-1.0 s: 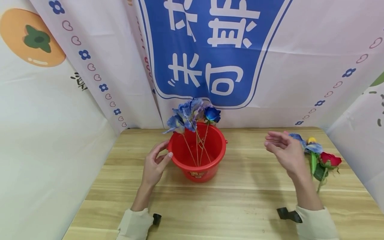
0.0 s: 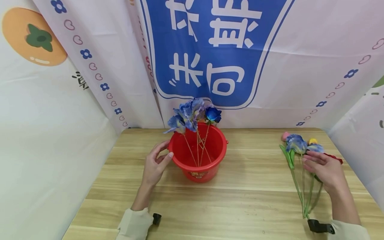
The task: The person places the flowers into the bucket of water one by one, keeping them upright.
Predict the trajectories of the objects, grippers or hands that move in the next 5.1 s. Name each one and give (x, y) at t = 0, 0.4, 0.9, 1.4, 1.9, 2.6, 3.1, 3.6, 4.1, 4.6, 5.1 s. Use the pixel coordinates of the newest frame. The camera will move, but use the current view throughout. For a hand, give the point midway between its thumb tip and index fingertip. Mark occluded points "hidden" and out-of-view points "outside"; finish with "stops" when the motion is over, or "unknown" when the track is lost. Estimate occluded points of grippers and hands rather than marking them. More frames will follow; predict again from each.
blue iris flower: (301, 155) (301, 155) (301, 155) (304, 147) (292, 134) (261, 107) (241, 96) (225, 92) (212, 100) (203, 112) (204, 114)
right hand: (295, 156) (298, 162) (297, 165) (295, 158) (286, 149) (251, 123) (232, 110) (218, 103) (205, 111) (196, 123) (199, 127)

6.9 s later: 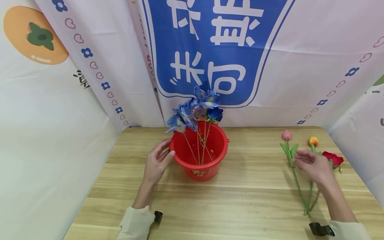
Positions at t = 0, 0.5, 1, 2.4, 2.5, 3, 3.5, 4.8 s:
pink tulip: (293, 165) (293, 165) (293, 167) (271, 147) (267, 142) (252, 125) (239, 111) (206, 112)
right hand: (288, 156) (291, 164) (288, 167) (268, 145) (265, 142) (247, 128) (234, 117) (202, 117)

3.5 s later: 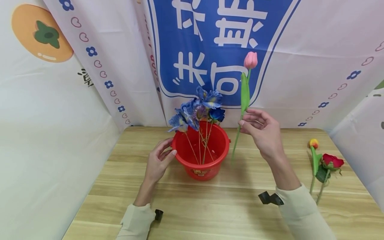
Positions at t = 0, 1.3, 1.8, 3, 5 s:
pink tulip: (243, 111) (208, 112) (202, 123) (202, 133) (202, 133)
right hand: (236, 117) (204, 117) (198, 128) (231, 132) (321, 172)

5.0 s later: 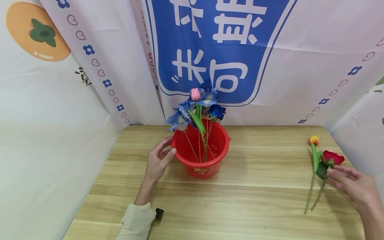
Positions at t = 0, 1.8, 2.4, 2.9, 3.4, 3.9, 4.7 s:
red rose: (327, 171) (325, 153) (303, 135) (286, 123) (271, 114) (254, 109) (223, 113)
right hand: (321, 169) (316, 158) (295, 142) (277, 131) (260, 123) (245, 116) (217, 119)

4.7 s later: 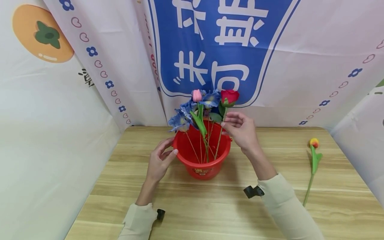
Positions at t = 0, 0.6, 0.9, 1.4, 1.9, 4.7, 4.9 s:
red rose: (224, 114) (220, 123) (224, 123) stops
yellow-orange tulip: (314, 170) (314, 170) (314, 170) (314, 170) (314, 170) (302, 161) (297, 155)
right hand: (218, 120) (218, 126) (224, 126) (245, 132) (274, 141) (297, 154) (293, 149)

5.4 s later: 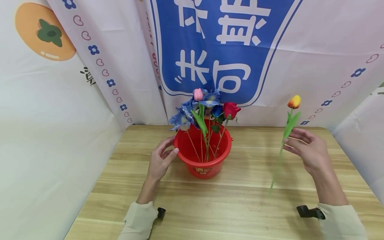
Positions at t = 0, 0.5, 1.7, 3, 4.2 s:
yellow-orange tulip: (284, 138) (268, 125) (237, 104) (218, 123) (217, 129)
right hand: (281, 135) (265, 122) (234, 101) (215, 121) (251, 135)

